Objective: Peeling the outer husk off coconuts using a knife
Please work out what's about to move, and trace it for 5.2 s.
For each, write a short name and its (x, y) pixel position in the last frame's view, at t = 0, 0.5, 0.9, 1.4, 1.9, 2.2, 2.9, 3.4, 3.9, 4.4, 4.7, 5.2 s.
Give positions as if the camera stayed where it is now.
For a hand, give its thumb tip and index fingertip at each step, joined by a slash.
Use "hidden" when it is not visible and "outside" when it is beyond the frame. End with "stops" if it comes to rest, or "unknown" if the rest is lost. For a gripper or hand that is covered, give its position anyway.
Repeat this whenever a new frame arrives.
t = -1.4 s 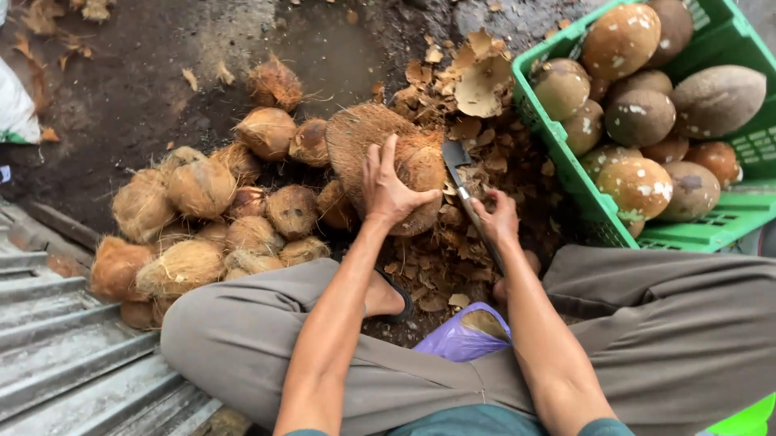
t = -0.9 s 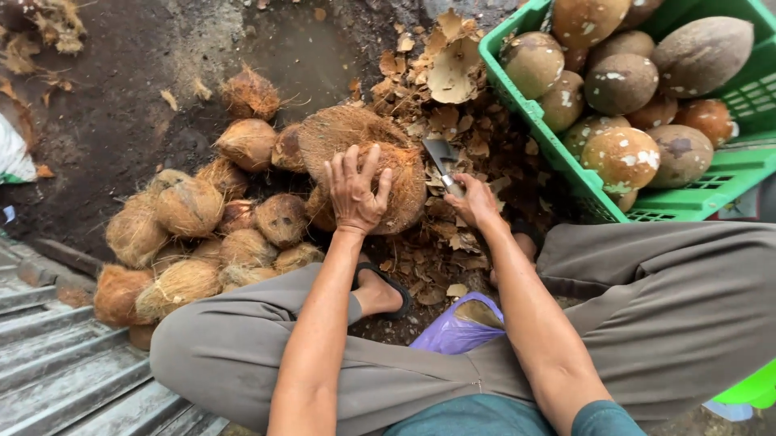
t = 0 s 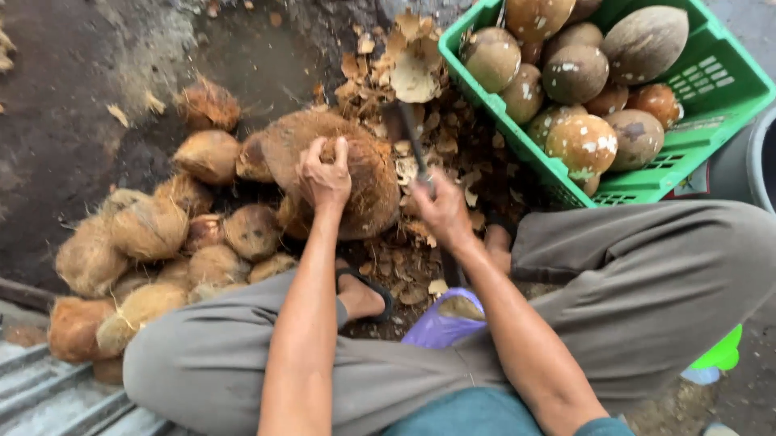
brown fibrous coconut: (355, 167) (353, 161) (349, 156) (341, 148) (350, 155) (354, 155) (359, 167) (348, 156) (348, 148) (357, 155) (354, 154) (360, 150)
cleaver knife with long black handle: (423, 177) (434, 154) (410, 179) (408, 188) (407, 186) (457, 144) (415, 186) (416, 192) (404, 182) (418, 175) (412, 177) (423, 171)
right hand: (413, 177)/(417, 184) (419, 155)/(419, 174) (401, 186)/(407, 198) (394, 190)/(408, 201) (401, 181)/(406, 196) (426, 152)/(427, 181) (403, 189)/(415, 203) (404, 197)/(420, 213) (405, 184)/(407, 197) (401, 181)/(414, 201) (408, 179)/(412, 197) (407, 177)/(415, 196)

